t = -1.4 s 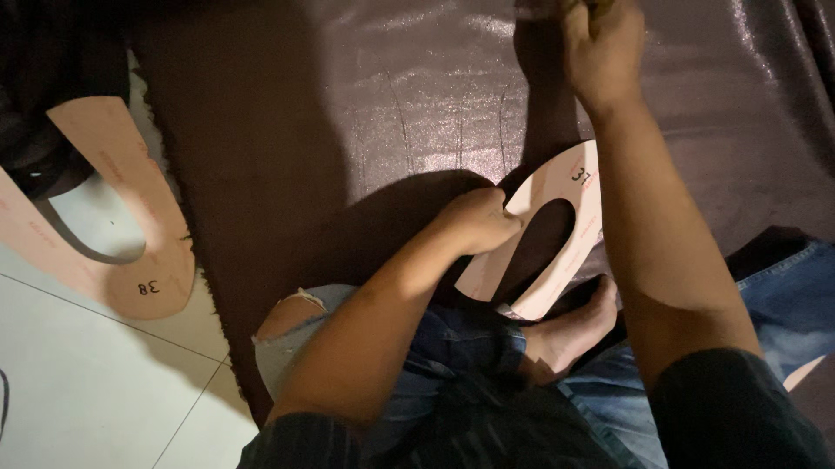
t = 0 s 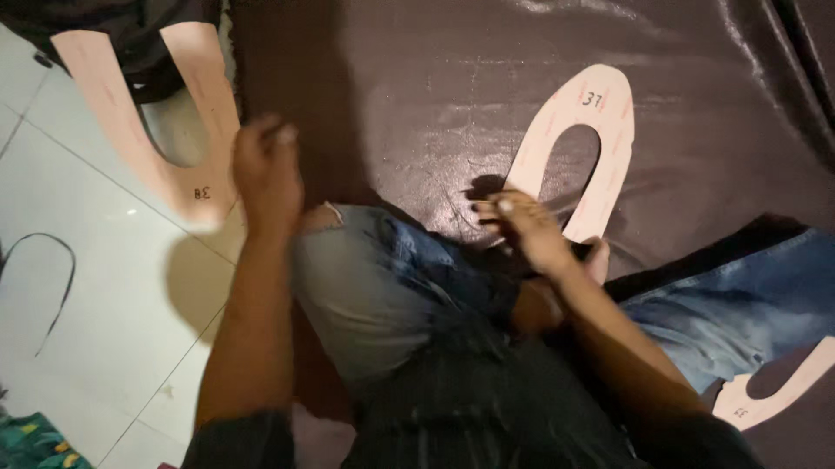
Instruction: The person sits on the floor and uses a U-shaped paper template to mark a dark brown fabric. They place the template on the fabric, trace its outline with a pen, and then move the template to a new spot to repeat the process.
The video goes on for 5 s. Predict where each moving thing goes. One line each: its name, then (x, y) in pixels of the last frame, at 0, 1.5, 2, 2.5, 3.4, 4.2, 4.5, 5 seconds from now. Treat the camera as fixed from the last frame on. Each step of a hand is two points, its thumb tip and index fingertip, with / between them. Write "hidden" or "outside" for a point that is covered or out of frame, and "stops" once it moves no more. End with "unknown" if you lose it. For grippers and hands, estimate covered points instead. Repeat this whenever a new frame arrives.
thin pen: (501, 208) (502, 220) (504, 218) (503, 217) (514, 205) outside outside outside
left hand: (289, 141)/(277, 128) (199, 271)/(209, 313) (440, 185)/(432, 154) (439, 183)/(431, 145) (409, 108)/(394, 92) (401, 104)/(379, 85) (407, 106)/(380, 86) (410, 109)/(382, 86)
right hand: (506, 202)/(493, 199) (507, 231)/(499, 221) (503, 224)/(497, 215) (501, 224)/(495, 215) (508, 208)/(505, 200) outside outside outside

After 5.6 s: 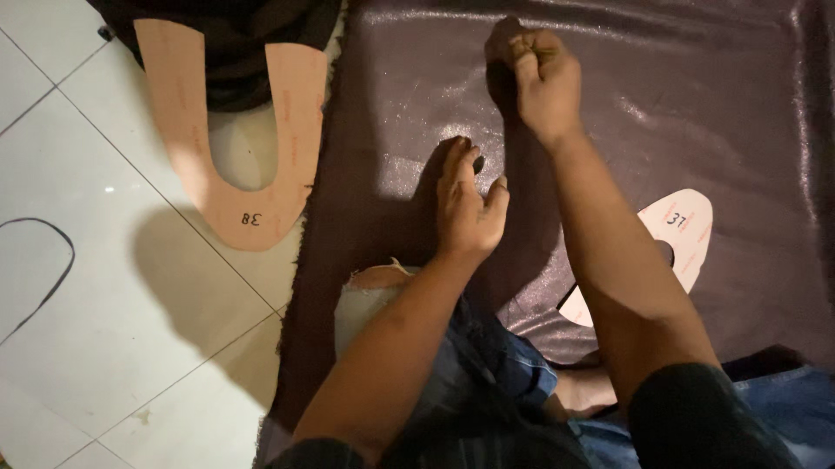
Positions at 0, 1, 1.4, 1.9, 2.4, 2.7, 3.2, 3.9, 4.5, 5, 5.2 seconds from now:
U-shaped paper template marked 37: (668, 232) (668, 232) (668, 232) (668, 232) (668, 232) (668, 232) (668, 232) (668, 232) (668, 232) (674, 209) (666, 201)
thin pen: (527, 50) (452, 228) (458, 238) (504, 260) (420, 269) (422, 269) (415, 272) (413, 272) (425, 271) (653, 304) (639, 294)
left hand: (502, 181)/(475, 147) (375, 210)/(375, 172) (372, 211)/(367, 168) (381, 216)/(369, 170) (393, 219)/(378, 169) (396, 222)/(379, 171) (393, 223)/(376, 172) (393, 222)/(376, 172) (382, 220)/(368, 171) (366, 189)/(352, 161) (400, 166)/(381, 138)
right hand: (515, 27)/(505, 26) (446, 228)/(435, 220) (459, 238)/(446, 230) (513, 278)/(494, 262) (412, 272)/(404, 264) (416, 275)/(410, 263) (412, 278)/(407, 265) (411, 277)/(406, 263) (431, 272)/(424, 266) (652, 300)/(683, 297) (627, 300)/(653, 298)

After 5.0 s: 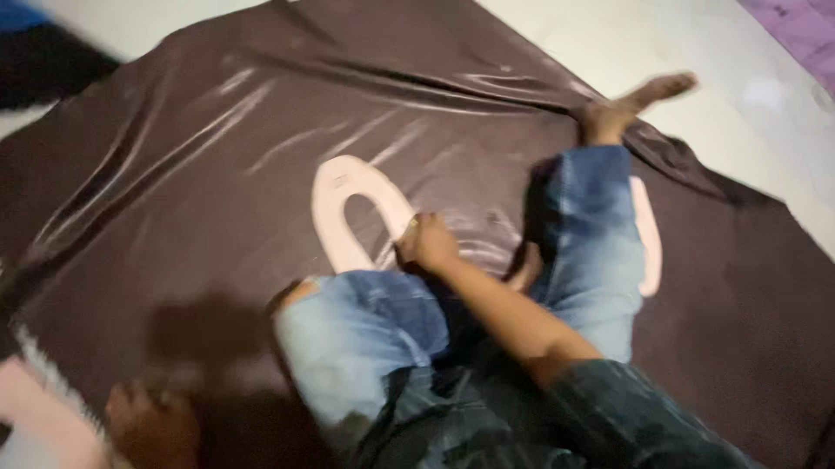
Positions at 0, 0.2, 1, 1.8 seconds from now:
U-shaped paper template marked 37: (350, 186) (343, 188) (735, 189) (681, 234)
thin pen: (406, 233) (398, 237) (699, 266) hidden
left hand: (173, 387)/(146, 384) (176, 352)/(149, 352) (313, 252)/(279, 261) (297, 237)/(275, 225)
right hand: (400, 233)/(413, 212) (396, 248)/(409, 229) (695, 254)/(701, 250) (626, 260)/(633, 268)

